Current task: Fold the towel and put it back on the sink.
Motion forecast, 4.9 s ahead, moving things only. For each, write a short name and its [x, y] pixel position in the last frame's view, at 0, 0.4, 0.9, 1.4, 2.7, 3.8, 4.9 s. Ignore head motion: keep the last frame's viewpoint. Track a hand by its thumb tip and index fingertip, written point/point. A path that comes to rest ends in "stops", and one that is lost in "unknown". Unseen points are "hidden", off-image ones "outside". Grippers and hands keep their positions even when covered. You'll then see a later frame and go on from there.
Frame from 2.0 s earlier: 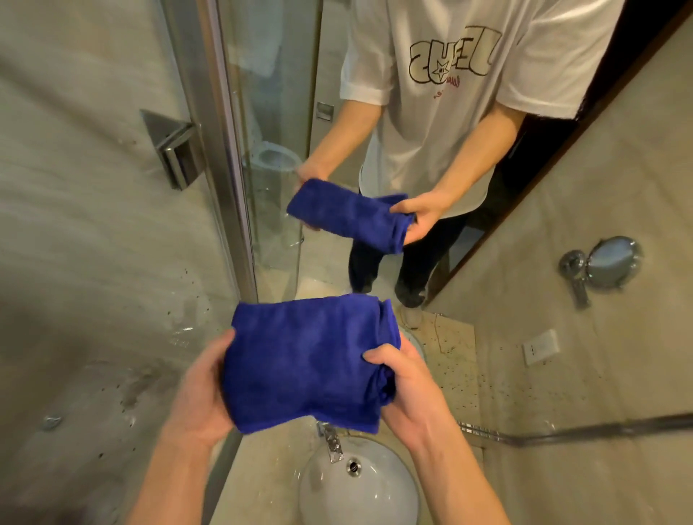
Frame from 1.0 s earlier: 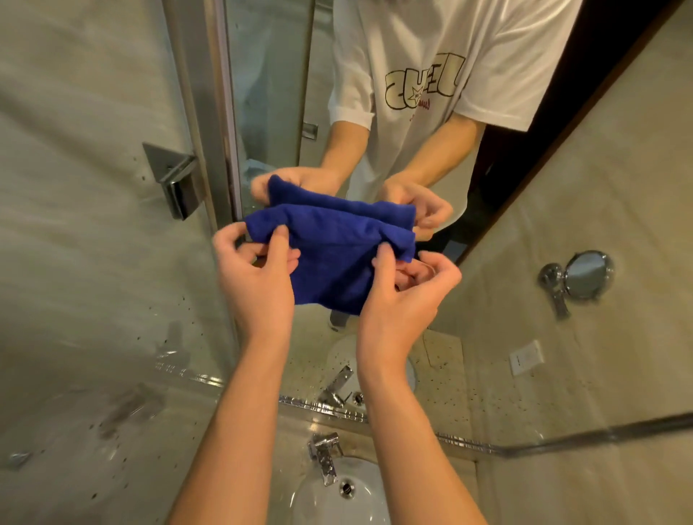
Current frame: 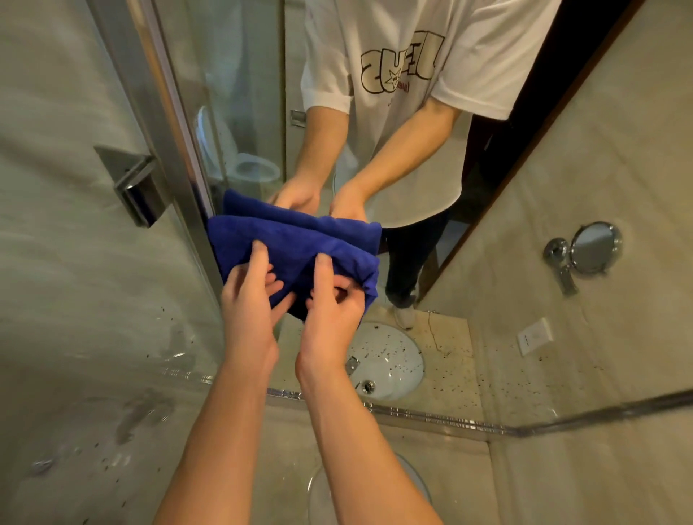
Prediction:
blue folded towel: [295, 263] [422, 304] [311, 283] [512, 315] outside [677, 375] [671, 377]
left hand: [258, 241]/[268, 258] [409, 283]/[394, 298] [282, 262]/[285, 269] [481, 300]/[468, 298] [685, 352]/[677, 366] [643, 362]/[647, 382] [648, 389]/outside
right hand: [320, 257]/[321, 276] [445, 290]/[445, 310] [344, 273]/[349, 281] [545, 301]/[556, 289] outside outside outside

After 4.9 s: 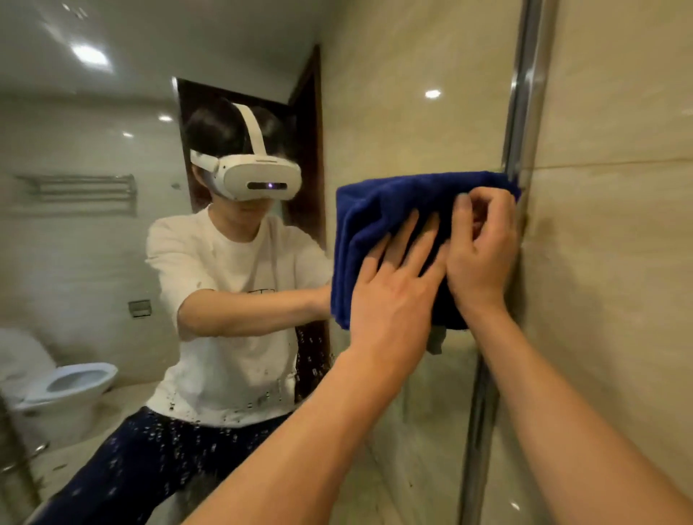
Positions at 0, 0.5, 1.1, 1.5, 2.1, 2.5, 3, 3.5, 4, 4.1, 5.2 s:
blue folded towel: [422, 249] [398, 247] [288, 239] [142, 272] [110, 253] [19, 275] outside outside outside outside outside
left hand: [427, 291]/[438, 233] [396, 275]/[397, 210] [288, 250]/[274, 186] [115, 267]/[89, 198] [85, 242]/[53, 175] outside outside outside outside outside outside
right hand: [469, 198]/[467, 201] [427, 209]/[436, 200] [318, 196]/[330, 176] [168, 235]/[181, 202] [127, 211]/[139, 172] [33, 236]/[44, 186] outside outside outside outside outside

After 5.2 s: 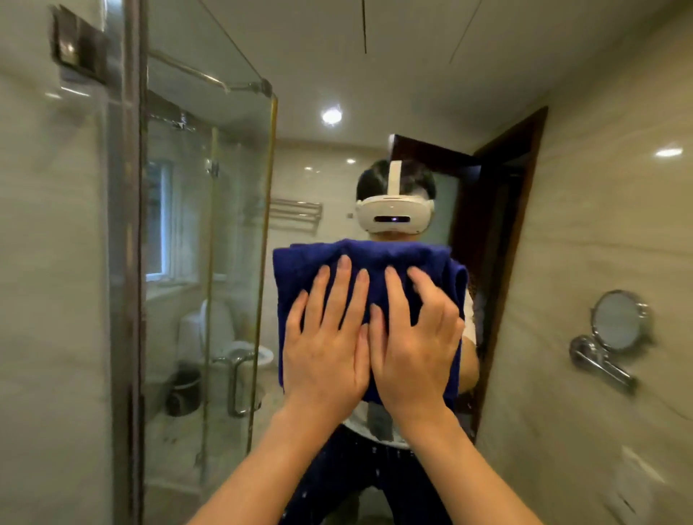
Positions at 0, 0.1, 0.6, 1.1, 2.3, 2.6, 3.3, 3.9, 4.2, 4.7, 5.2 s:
blue folded towel: [370, 323] [371, 355] [463, 293] [561, 293] outside outside [649, 441] [568, 454] [461, 434] [243, 399] [280, 354]
left hand: [361, 321]/[355, 269] [363, 350]/[358, 300] [460, 290]/[454, 240] [562, 291]/[555, 236] outside outside [641, 452]/[638, 399] [551, 455]/[560, 410] [448, 438]/[451, 393] [239, 401]/[225, 360] [270, 366]/[260, 318]
right hand: [384, 303]/[399, 269] [383, 333]/[399, 300] [485, 272]/[504, 242] [586, 270]/[611, 241] outside outside [664, 422]/outside [587, 435]/[616, 416] [474, 415]/[500, 397] [252, 379]/[266, 352] [289, 342]/[307, 312]

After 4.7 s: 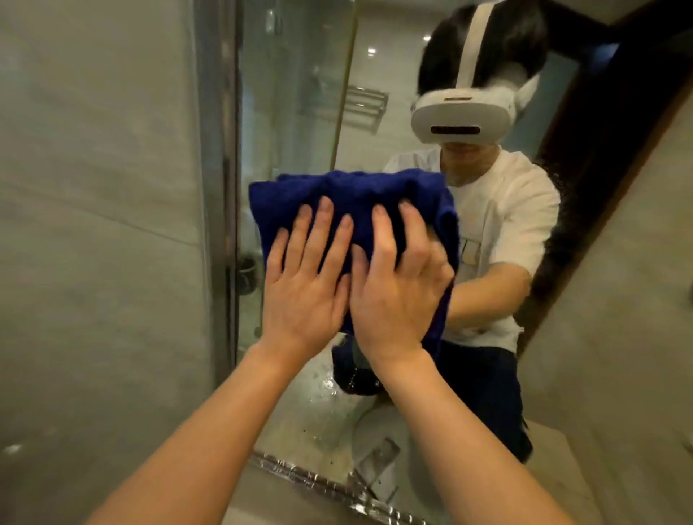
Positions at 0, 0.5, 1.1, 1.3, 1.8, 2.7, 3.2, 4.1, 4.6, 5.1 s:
blue folded towel: [355, 260] [408, 211] [299, 261] [297, 261] [337, 279] [511, 331] [488, 331] outside outside outside
left hand: [346, 264]/[337, 211] [390, 226]/[388, 160] [303, 268]/[279, 221] [297, 271]/[273, 232] [328, 265]/[315, 254] [480, 286]/[477, 307] [503, 298]/[457, 299] outside outside outside
right hand: [364, 241]/[391, 207] [423, 196]/[455, 158] [313, 252]/[326, 217] [321, 256]/[330, 220] [363, 267]/[363, 255] [553, 295]/[543, 316] [535, 297]/[529, 322] outside outside outside

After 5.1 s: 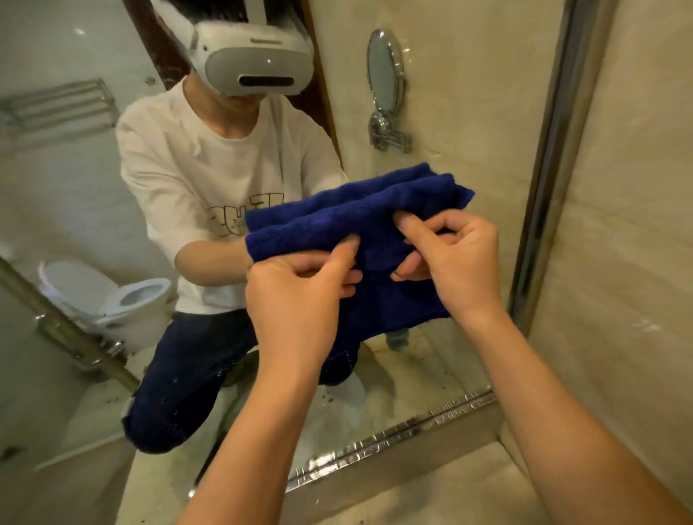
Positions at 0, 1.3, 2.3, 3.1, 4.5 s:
blue folded towel: [366, 258] [459, 273] [422, 289] [267, 359] [1, 472]
left hand: [353, 234]/[358, 255] [470, 261]/[469, 269] [409, 258]/[419, 287] [244, 332]/[256, 358] outside
right hand: [401, 212]/[407, 237] [488, 243]/[524, 229] [448, 255]/[488, 246] [277, 322]/[303, 319] [2, 454]/[41, 437]

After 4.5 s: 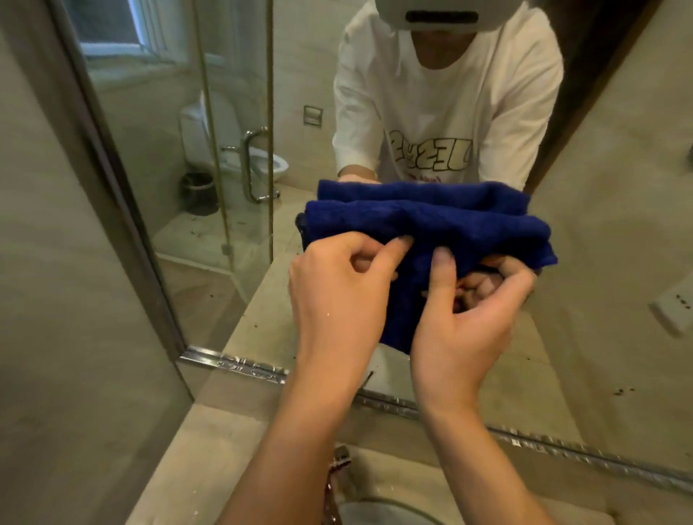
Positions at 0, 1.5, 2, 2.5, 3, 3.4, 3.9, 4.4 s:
blue folded towel: [420, 265] [201, 224] [228, 232] [325, 285] [262, 267] [415, 309] [531, 338] [652, 374]
left hand: [408, 233]/[402, 259] [181, 201]/[169, 221] [224, 208]/[201, 215] [333, 272]/[302, 281] [240, 233]/[232, 255] [415, 281]/[397, 302] [520, 321]/[509, 334] [649, 362]/[641, 377]
right hand: [446, 250]/[480, 258] [223, 216]/[249, 219] [251, 216]/[274, 218] [349, 282]/[369, 289] [279, 246]/[296, 252] [442, 294]/[468, 306] [556, 329]/[588, 338] [673, 368]/outside

